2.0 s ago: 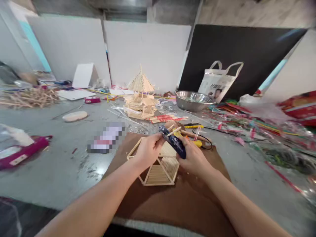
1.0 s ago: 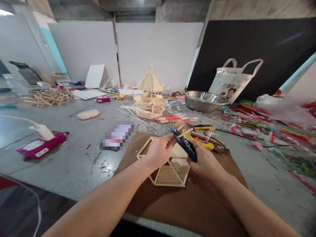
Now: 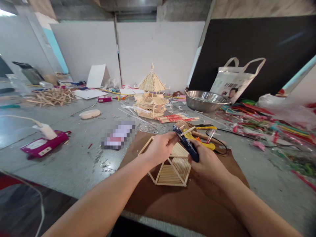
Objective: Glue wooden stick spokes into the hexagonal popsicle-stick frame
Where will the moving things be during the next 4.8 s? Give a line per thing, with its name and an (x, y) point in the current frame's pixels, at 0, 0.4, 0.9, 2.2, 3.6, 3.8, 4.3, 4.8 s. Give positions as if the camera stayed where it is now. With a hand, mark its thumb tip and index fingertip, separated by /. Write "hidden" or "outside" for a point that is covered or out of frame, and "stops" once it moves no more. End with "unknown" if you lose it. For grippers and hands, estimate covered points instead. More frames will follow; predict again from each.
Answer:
left hand: (179, 139)/(182, 142) (181, 140)/(179, 146) (177, 137)/(178, 139) (179, 139)/(177, 146) (179, 139)/(180, 143) (177, 138)/(178, 141) (182, 140)/(179, 148) (181, 138)/(178, 146)
right hand: (191, 156)/(187, 141) (192, 156)/(187, 142) (191, 156)/(188, 145) (191, 157)/(188, 147) (191, 156)/(188, 146) (190, 156)/(186, 143) (193, 158)/(186, 141) (192, 157)/(188, 146)

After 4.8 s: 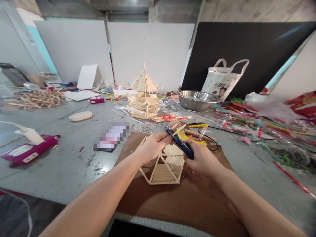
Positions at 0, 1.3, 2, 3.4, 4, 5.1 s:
blue cutting pliers: (181, 143) (181, 142) (188, 133) (177, 142) stops
long wooden stick: (177, 132) (174, 130) (170, 135) (175, 135) stops
right hand: (184, 154)/(181, 144) (185, 153)/(183, 146) (191, 143)/(193, 134) (183, 154)/(180, 137) (182, 155)/(179, 139) (183, 154)/(179, 143)

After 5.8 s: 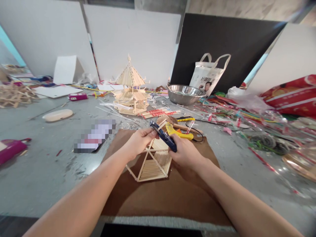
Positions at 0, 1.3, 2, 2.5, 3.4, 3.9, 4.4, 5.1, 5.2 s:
blue cutting pliers: (165, 136) (164, 137) (191, 122) (209, 131) (212, 138) stops
yellow glue gun: (179, 134) (179, 134) (179, 134) (179, 134) (187, 122) (180, 121) (185, 119) (180, 122) (181, 123)
long wooden stick: (159, 128) (155, 130) hidden hidden hidden hidden (127, 128) stops
chopsticks in red-printed wrapper: hidden hidden (156, 131) (156, 131) (156, 131) (156, 131) (158, 134) (141, 122) (141, 123)
left hand: (157, 132)/(157, 139) (154, 133)/(151, 140) (134, 131)/(135, 127) (135, 131)/(132, 130) (138, 131)/(134, 131) (147, 134)/(141, 126) (156, 142)/(150, 141) (133, 126)/(130, 129) (131, 127)/(129, 130)
right hand: (170, 149)/(169, 142) (170, 149)/(168, 148) (193, 131)/(195, 125) (204, 132)/(219, 132) (192, 128)/(191, 123) (187, 128)/(186, 124) (190, 127)/(193, 121) (186, 129)/(184, 125) (183, 130)/(180, 129)

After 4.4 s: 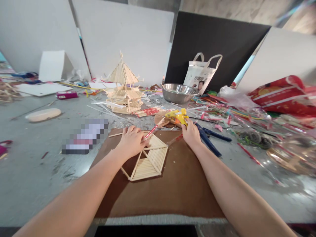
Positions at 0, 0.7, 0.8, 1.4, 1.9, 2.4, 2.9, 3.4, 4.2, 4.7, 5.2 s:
blue cutting pliers: (206, 136) (206, 136) (206, 136) (206, 136) (206, 136) (206, 136) (206, 136) (206, 136) (206, 125) (196, 110) (182, 122)
yellow glue gun: (178, 117) (173, 119) (169, 120) stops
short wooden stick piece: hidden hidden hidden hidden (152, 140) (150, 144) (146, 151) (146, 153) (147, 154) (147, 128) (155, 133)
chopsticks in red-printed wrapper: (151, 132) (134, 121) (133, 121) (133, 125) stops
left hand: (149, 140)/(143, 140) (126, 125)/(124, 128) (124, 126)/(122, 129) (133, 131)/(132, 130) (151, 142)/(150, 145) (150, 148)/(147, 150) (144, 155)/(142, 157) (144, 156)/(143, 156) (145, 153)/(143, 154) (149, 131)/(149, 132) (156, 138)/(154, 141)
right hand: (183, 125)/(186, 119) (180, 127)/(178, 122) (177, 128)/(174, 126) (171, 128)/(171, 130) (155, 142)/(152, 142) (152, 146)/(148, 146) (150, 154)/(148, 154) (162, 139)/(161, 140) (207, 130)/(211, 131) (185, 125)/(184, 122) (173, 138)/(165, 139)

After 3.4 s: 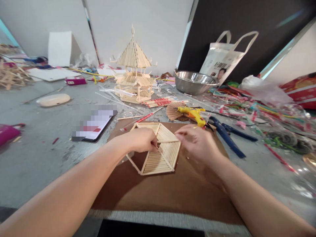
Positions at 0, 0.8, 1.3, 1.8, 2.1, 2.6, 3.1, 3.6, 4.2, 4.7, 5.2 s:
blue cutting pliers: (224, 132) (229, 121) (232, 102) (211, 116) (203, 114) (178, 129) (178, 129) (178, 129) (177, 130) (176, 130) (183, 125)
short wooden stick piece: (159, 147) (159, 149) (162, 120) (172, 127) (169, 123) (164, 123) (164, 124) (163, 123) (163, 124) (164, 124) (160, 140)
left hand: (157, 151)/(155, 150) (158, 148)/(155, 148) (164, 123)/(163, 125) (174, 132)/(170, 136) (170, 126)/(167, 128) (170, 125)/(166, 128) (170, 125)/(167, 130) (169, 125)/(166, 132) (170, 125)/(165, 132) (169, 126)/(165, 131) (161, 140)/(158, 141)
right hand: (179, 135)/(176, 135) (230, 127)/(234, 129) (211, 119)/(208, 115) (194, 135)/(184, 135) (193, 132)/(192, 126) (185, 142)/(180, 125) (186, 142)/(180, 126) (186, 142)/(180, 126) (185, 142)/(182, 133) (183, 142)/(184, 138) (186, 135)/(188, 131)

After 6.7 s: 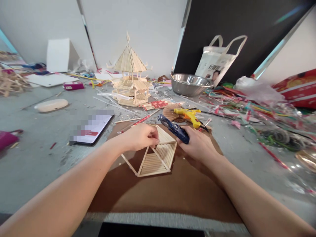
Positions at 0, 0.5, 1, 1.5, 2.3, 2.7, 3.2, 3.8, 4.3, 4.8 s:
short wooden stick piece: (156, 144) (161, 129) (159, 127) (159, 127) (159, 127) (159, 126) (160, 126) (155, 142) (153, 149) (153, 150)
left hand: (159, 142)/(157, 143) (165, 132)/(161, 132) (165, 128)/(161, 132) (166, 127)/(161, 132) (165, 127)/(161, 131) (165, 126)/(161, 131) (164, 127)/(159, 131) (158, 141)/(157, 142) (153, 151)/(151, 151) (152, 152)/(152, 153)
right hand: (180, 139)/(179, 129) (179, 141)/(176, 127) (180, 143)/(176, 127) (182, 143)/(177, 128) (181, 143)/(176, 129) (180, 143)/(177, 135) (179, 143)/(180, 139) (181, 138)/(183, 135) (179, 139)/(181, 134) (178, 141)/(179, 136)

